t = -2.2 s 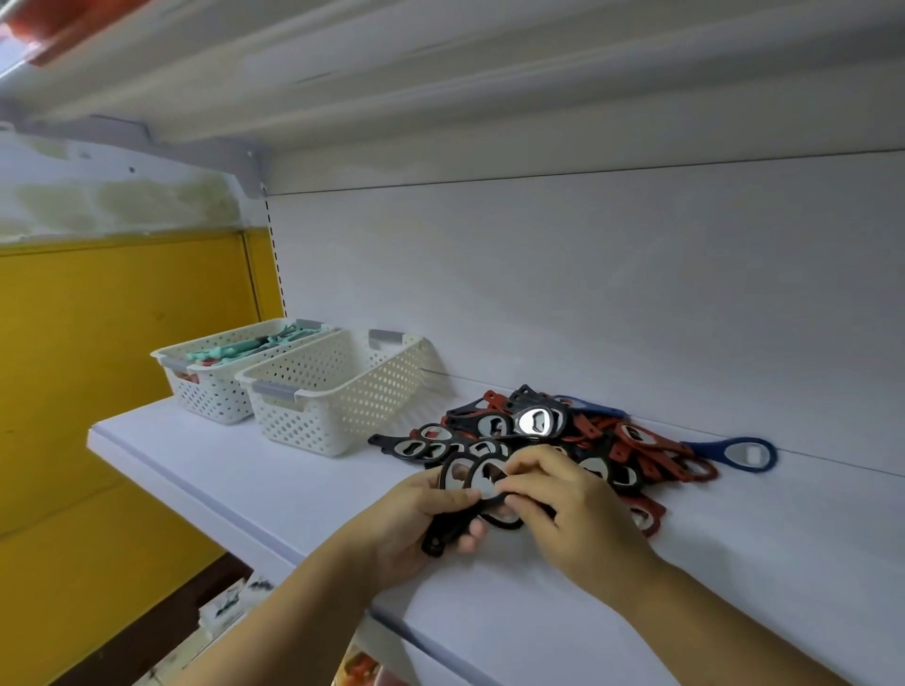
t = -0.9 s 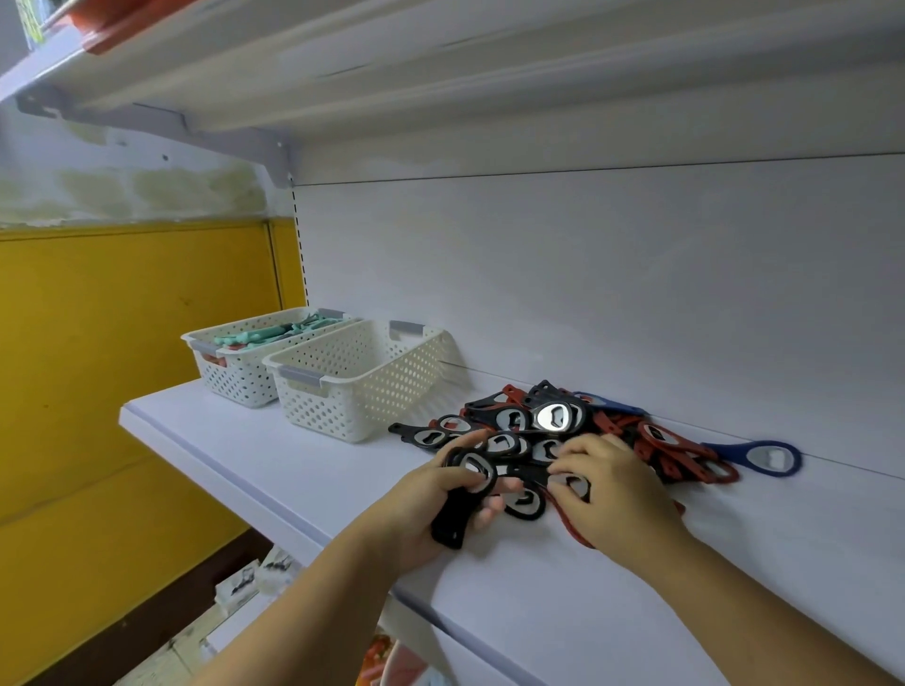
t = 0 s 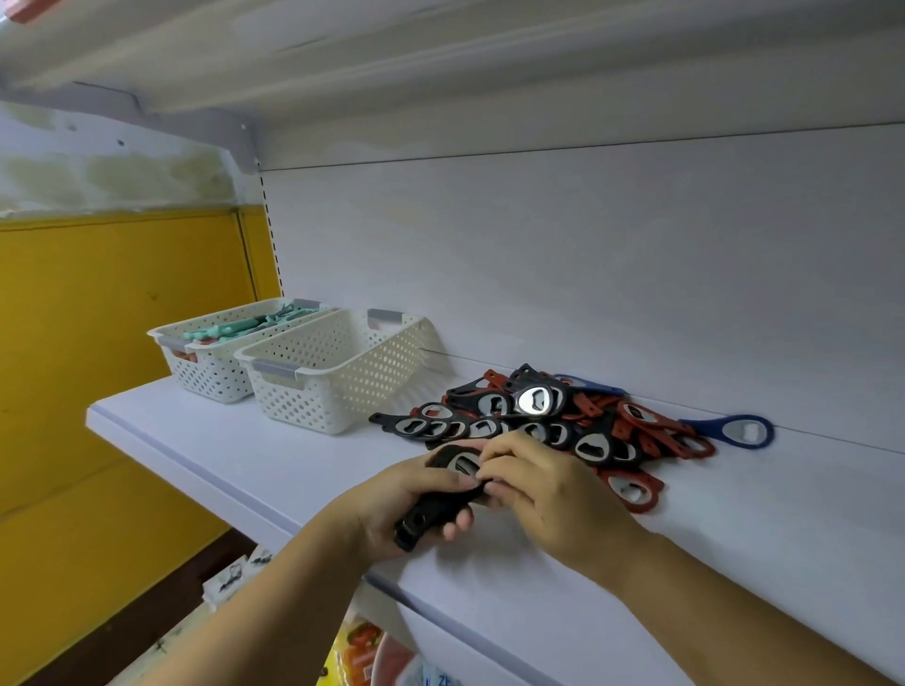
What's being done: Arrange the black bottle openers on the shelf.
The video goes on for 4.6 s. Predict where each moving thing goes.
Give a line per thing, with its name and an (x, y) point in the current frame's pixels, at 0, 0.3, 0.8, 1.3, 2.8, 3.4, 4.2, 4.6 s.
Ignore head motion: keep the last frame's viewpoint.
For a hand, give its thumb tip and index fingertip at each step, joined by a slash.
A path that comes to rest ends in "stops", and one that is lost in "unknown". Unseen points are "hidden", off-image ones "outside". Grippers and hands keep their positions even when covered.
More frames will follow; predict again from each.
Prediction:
stack of black bottle openers: (438, 495) (443, 492) (748, 524) outside outside outside stops
stack of black bottle openers: (497, 479) (497, 479) (497, 479) (497, 479) (497, 479) (497, 479) (489, 476) (491, 460)
left hand: (481, 482)/(497, 461) (481, 475)/(487, 442) (758, 494)/(753, 466) outside outside (824, 499)/(860, 495) (505, 482)/(480, 461) (503, 467)/(489, 447)
right hand: (487, 476)/(479, 476) (514, 433)/(513, 454) (675, 579)/(697, 588) outside outside (778, 471)/(789, 486) (575, 436)/(588, 470) (517, 457)/(518, 439)

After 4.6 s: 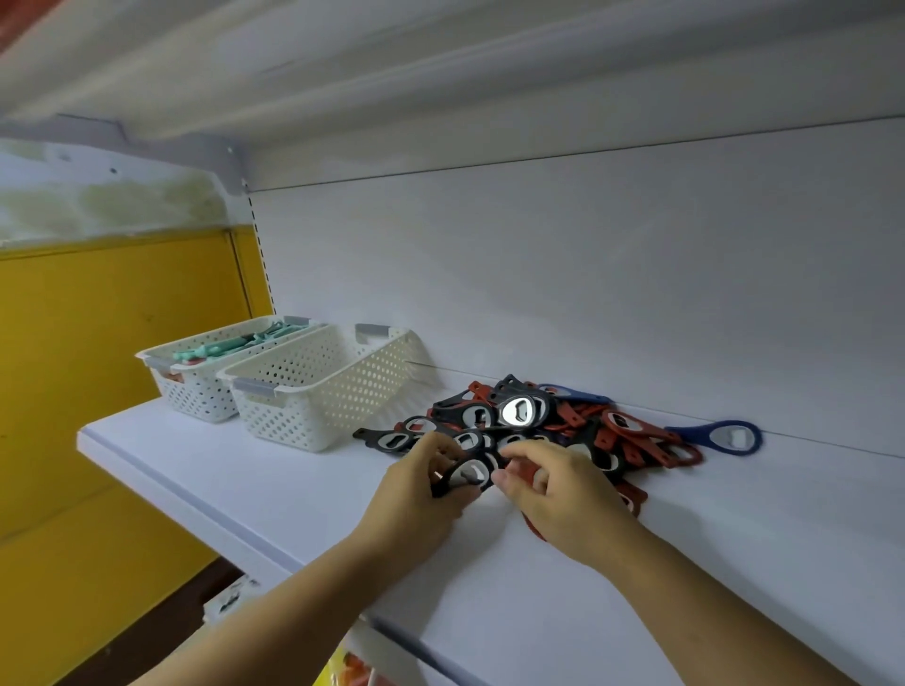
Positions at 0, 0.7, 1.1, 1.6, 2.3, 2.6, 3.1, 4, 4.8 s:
stack of black bottle openers: (464, 475) (508, 476) (506, 493) (501, 489) (498, 497) (500, 498) (496, 497) (603, 545) outside
left hand: (479, 481)/(464, 461) (511, 465)/(533, 449) (531, 476)/(544, 446) (525, 481)/(539, 424) (526, 481)/(541, 449) (529, 481)/(541, 447) (523, 444)/(543, 440) (634, 492)/(634, 483) outside
right hand: (491, 471)/(494, 452) (613, 416)/(600, 410) (559, 437)/(559, 450) (581, 455)/(569, 444) (597, 445)/(586, 444) (615, 469)/(596, 449) (618, 404)/(603, 408) (587, 592)/(605, 606) outside

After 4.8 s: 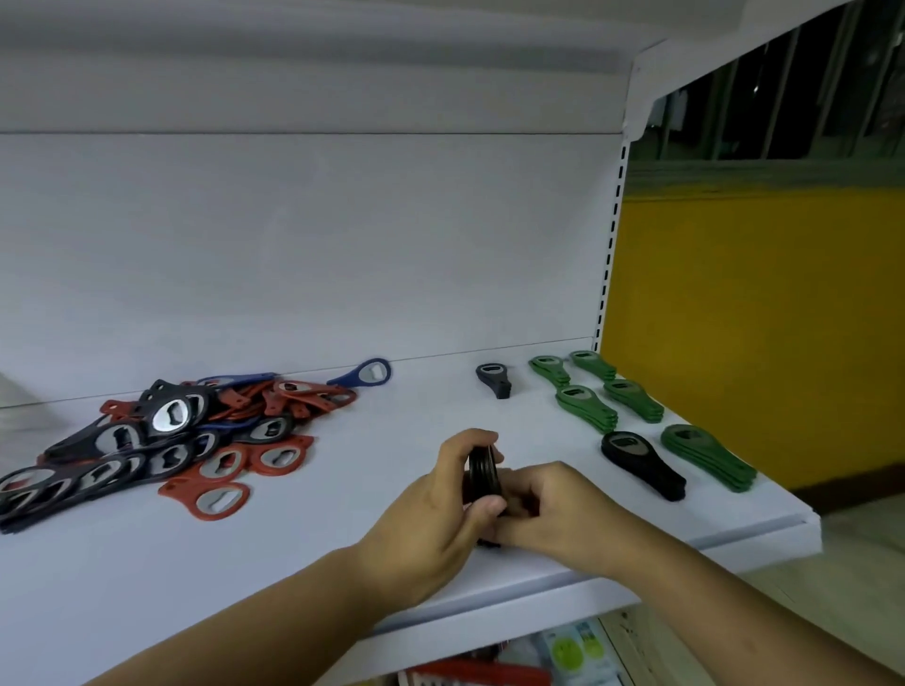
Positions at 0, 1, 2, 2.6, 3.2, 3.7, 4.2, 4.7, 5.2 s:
stack of black bottle openers: (482, 488) (465, 485) (499, 408) (446, 401) hidden hidden hidden hidden hidden
left hand: (503, 496)/(507, 437) (483, 483)/(477, 428) (378, 470)/(394, 456) (271, 399)/(295, 397) (173, 419)/(184, 371) outside outside outside outside/(22, 496)
right hand: (464, 523)/(484, 527) (463, 530)/(469, 530) (521, 433)/(542, 414) (323, 424)/(343, 443) (300, 395)/(299, 414) (273, 417)/(290, 445) (176, 472)/(193, 482) (63, 500)/(52, 495) outside

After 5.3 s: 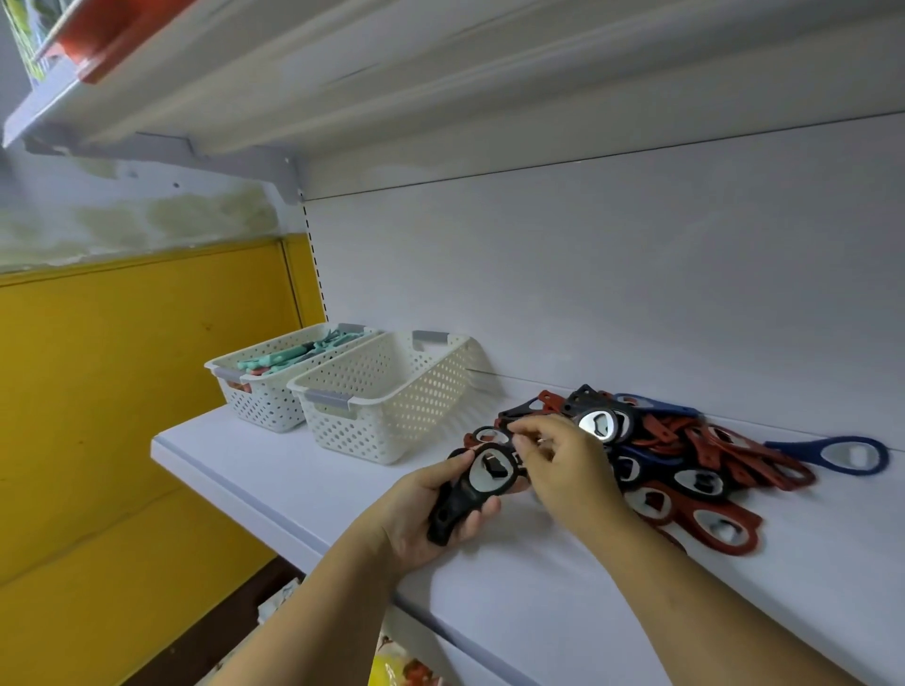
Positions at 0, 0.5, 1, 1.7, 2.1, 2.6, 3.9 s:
stack of black bottle openers: (474, 489) (445, 493) (452, 495) (448, 492) (446, 497) (452, 510) outside
left hand: (477, 456)/(505, 467) (465, 451)/(487, 447) (478, 480)/(504, 476) (455, 436)/(498, 447) (475, 470)/(489, 436) (468, 456)/(468, 459) outside
right hand: (517, 436)/(506, 425) (542, 442)/(533, 435) (539, 459)/(508, 437) (513, 449)/(500, 441) (481, 468)/(472, 454) (475, 457)/(486, 460) outside

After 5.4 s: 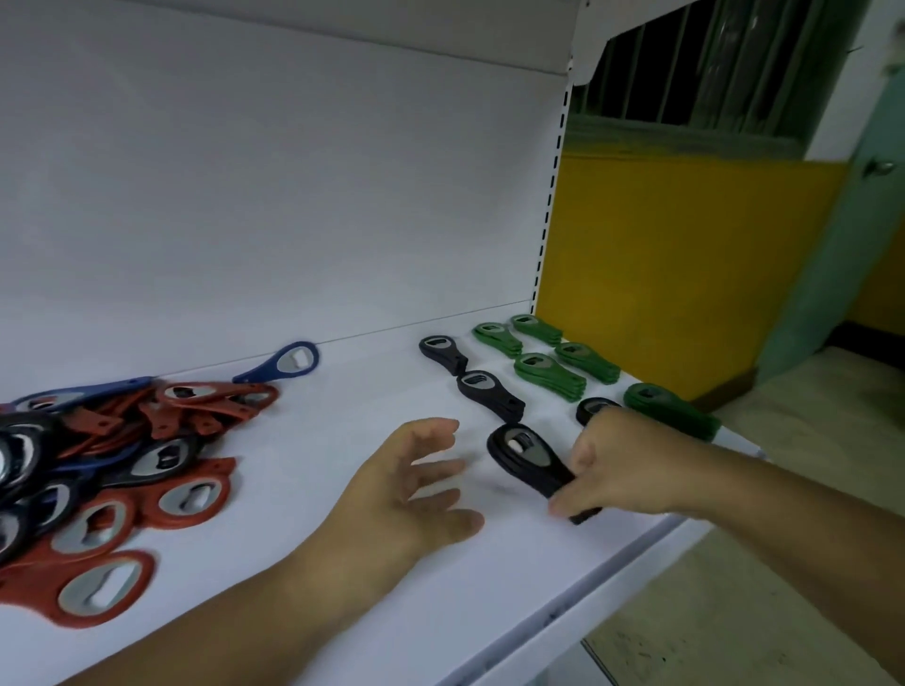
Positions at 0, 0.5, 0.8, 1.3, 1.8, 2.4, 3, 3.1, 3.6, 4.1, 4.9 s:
stack of black bottle openers: (537, 467) (565, 452) stops
left hand: (484, 530)/(469, 434) (498, 536)/(509, 510) (468, 498)/(491, 489) outside outside outside outside outside outside outside outside
right hand: (553, 513)/(613, 480) (575, 479)/(624, 444) unknown

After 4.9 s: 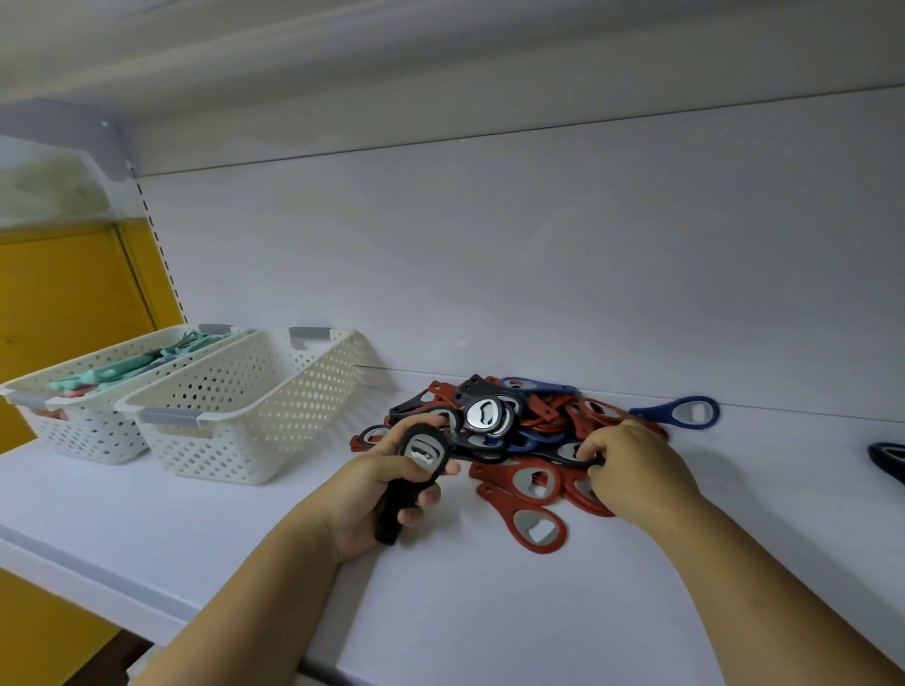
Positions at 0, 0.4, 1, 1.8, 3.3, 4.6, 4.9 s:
stack of black bottle openers: (410, 478) (401, 478) (431, 496) (756, 540) (833, 507) (783, 437) (783, 437)
left hand: (431, 484)/(451, 426) (427, 436)/(445, 424) (461, 493)/(482, 441) (787, 513)/(784, 489) (816, 538)/(771, 432) (585, 436)/(601, 441) (412, 429)/(422, 400)
right hand: (588, 466)/(575, 442) (550, 408)/(539, 401) (476, 447)/(473, 438) (670, 600)/(712, 621) (831, 587)/outside (604, 410)/(604, 440) (562, 403)/(574, 440)

